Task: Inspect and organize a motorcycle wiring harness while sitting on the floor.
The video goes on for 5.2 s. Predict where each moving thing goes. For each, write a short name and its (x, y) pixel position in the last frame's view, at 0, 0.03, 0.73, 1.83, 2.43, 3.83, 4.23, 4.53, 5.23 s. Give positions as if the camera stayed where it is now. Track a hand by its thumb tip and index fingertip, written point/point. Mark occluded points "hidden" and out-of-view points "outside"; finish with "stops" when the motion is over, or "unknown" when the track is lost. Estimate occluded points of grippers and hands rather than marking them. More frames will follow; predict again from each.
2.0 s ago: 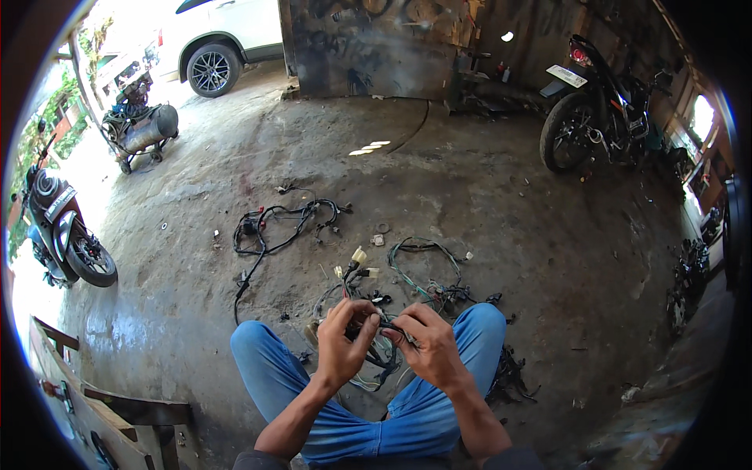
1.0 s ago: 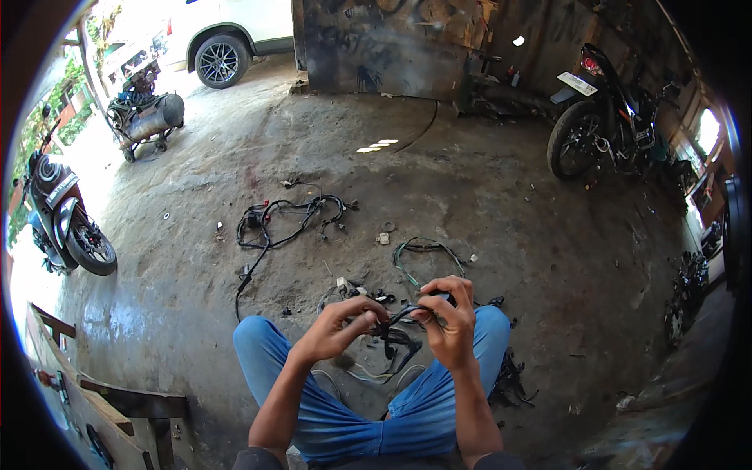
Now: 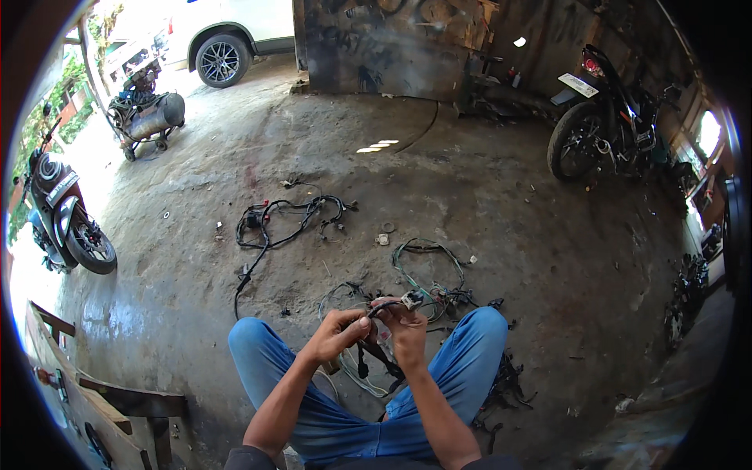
wiring harness with white connectors: (371, 329) (372, 329) (376, 325) (351, 319) (378, 328) (355, 317) (366, 330) (344, 321) (378, 330)
left hand: (372, 321)/(370, 335) (371, 321)/(369, 336) (377, 315)/(368, 318) (343, 292)/(342, 302) (377, 327)/(370, 323) (349, 295)/(341, 293) (370, 327)/(365, 320) (346, 293)/(340, 303) (377, 327)/(371, 315)
right hand: (379, 315)/(378, 304) (380, 314)/(379, 305) (391, 319)/(389, 318) (363, 319)/(364, 316) (402, 280)/(401, 281) (435, 285)/(440, 283) (445, 244)/(450, 243) (430, 269)/(434, 269) (494, 257)/(489, 260)

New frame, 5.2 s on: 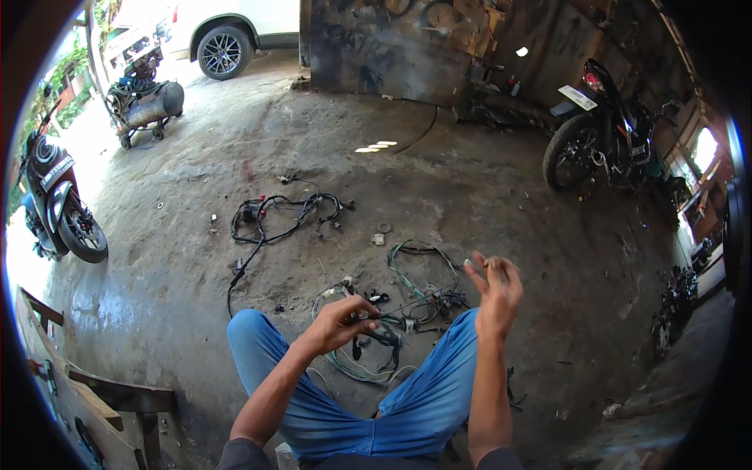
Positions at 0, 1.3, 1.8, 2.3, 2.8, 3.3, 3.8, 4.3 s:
wiring harness with white connectors: (376, 328) (354, 321) (380, 338) (357, 328) (365, 333) (364, 329) (370, 323) (369, 330)
left hand: (376, 325)/(370, 313) (353, 296)/(349, 307) (378, 334)/(368, 339) (348, 297)/(347, 305) (366, 311)/(360, 318) (370, 312)/(366, 320) (380, 329)/(368, 323) (372, 332)/(368, 320)
right hand: (493, 259)/(487, 261) (391, 352)/(388, 346) (449, 258)/(450, 238) (367, 336)/(366, 318) (369, 334)/(371, 327) (375, 333)/(371, 322) (387, 313)/(384, 307) (385, 337)/(372, 331)

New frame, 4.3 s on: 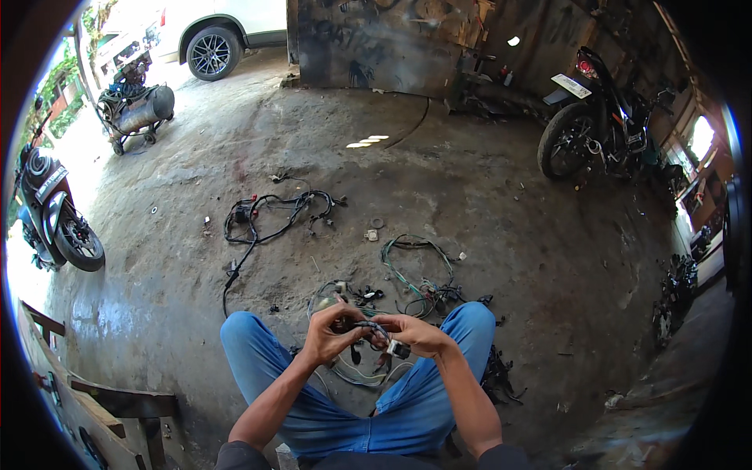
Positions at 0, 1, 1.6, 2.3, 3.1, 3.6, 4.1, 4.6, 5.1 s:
wiring harness with white connectors: (363, 329) (374, 327) (337, 314) (351, 313) (377, 328) (374, 335) (381, 340) (375, 343) (369, 343)
left hand: (366, 331)/(362, 319) (379, 330)/(369, 320) (318, 280)/(312, 281) (349, 310)/(332, 274) (375, 338)/(360, 304) (373, 346)/(364, 301) (374, 352)/(362, 312) (363, 349)/(328, 334) (355, 350)/(322, 335)
right hand: (380, 336)/(366, 330) (400, 302)/(394, 305) (387, 322)/(382, 323) (540, 336)/(544, 328) (450, 336)/(476, 298) (418, 322)/(421, 321) (437, 322)/(432, 326) (428, 342)/(428, 335) (409, 350)/(427, 330)

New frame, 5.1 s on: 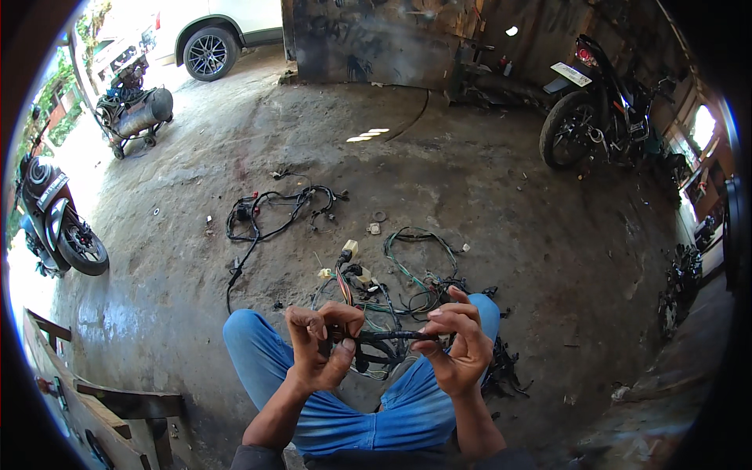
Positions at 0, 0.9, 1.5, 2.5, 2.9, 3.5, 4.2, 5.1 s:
wiring harness with white connectors: (369, 336) (362, 328) (370, 329) (372, 329) (377, 325) (374, 322) (344, 299) (341, 307)
left hand: (355, 344)/(321, 330) (339, 321)/(312, 302) (361, 329)/(334, 326) (350, 314)/(362, 318) (354, 299)/(367, 312) (350, 289)/(361, 303) (313, 251)/(325, 262) (330, 261)/(336, 278)
right hand: (410, 343)/(427, 322) (412, 329)/(423, 313) (378, 344)/(387, 333) (375, 336)/(369, 331) (385, 332)/(382, 321) (387, 320)/(382, 309) (453, 413)/(466, 406) (476, 388)/(492, 379)

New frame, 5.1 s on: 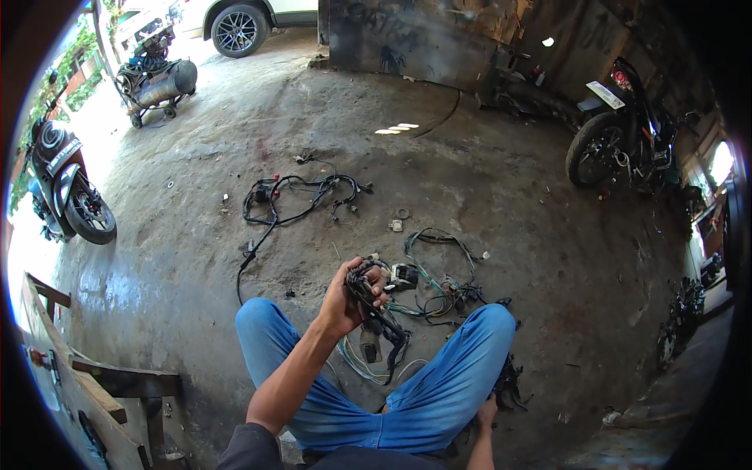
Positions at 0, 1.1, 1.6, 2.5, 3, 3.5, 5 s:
wiring harness with white connectors: (370, 305) (380, 314) (383, 311) (388, 311) (392, 316) (386, 299) (418, 332)
orange-handled scissors: hidden (423, 356) (423, 339) (415, 338) (417, 337) (554, 354) (508, 412)
left hand: (364, 257)/(368, 276) (377, 267)/(381, 281) (378, 274)/(388, 281) (384, 272)/(391, 285) (385, 277)/(393, 296) (365, 266)/(379, 280) (394, 307)/(406, 319)
right hand: (481, 397)/(497, 391) (410, 378)/(406, 344) (409, 351)/(409, 323) (399, 346)/(403, 318) (404, 332)/(400, 331) (547, 352)/(544, 337) (426, 344)/(429, 339)

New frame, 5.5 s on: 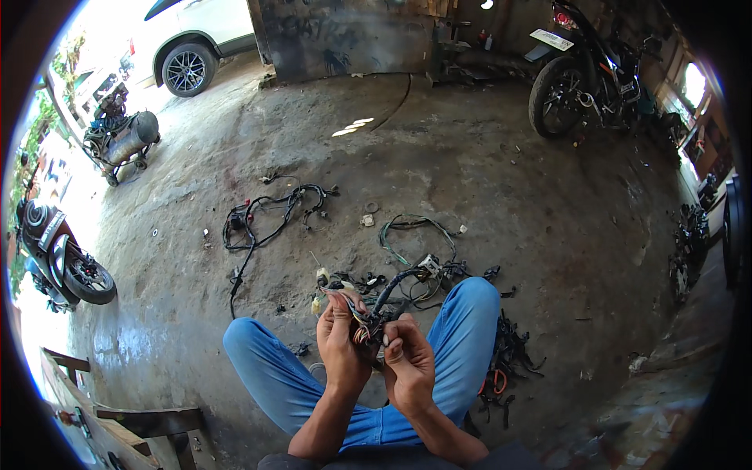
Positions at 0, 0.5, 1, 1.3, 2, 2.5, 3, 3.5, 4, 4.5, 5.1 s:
wiring harness with white connectors: (372, 322) (365, 320) (318, 300) (322, 298) (364, 311) (361, 324) (385, 334) (389, 329) (372, 322) (392, 322) (398, 326)
left hand: (329, 293)/(354, 309) (318, 292)/(347, 308) (265, 276)/(283, 287) (265, 267)/(298, 284) (353, 302)/(350, 293) (361, 330)/(354, 308) (382, 350)/(367, 335) (382, 344)/(368, 330) (369, 333)/(365, 299) (371, 327)/(370, 299) (397, 342)/(379, 324)
right hand: (390, 339)/(384, 336) (399, 340)/(376, 342) (460, 342)/(443, 360) (551, 312)/(543, 311) (513, 302)/(520, 283) (382, 335)/(379, 328) (396, 333)/(404, 325) (403, 319)/(410, 308) (374, 336)/(380, 302) (408, 313)/(411, 295) (415, 311)/(414, 296)

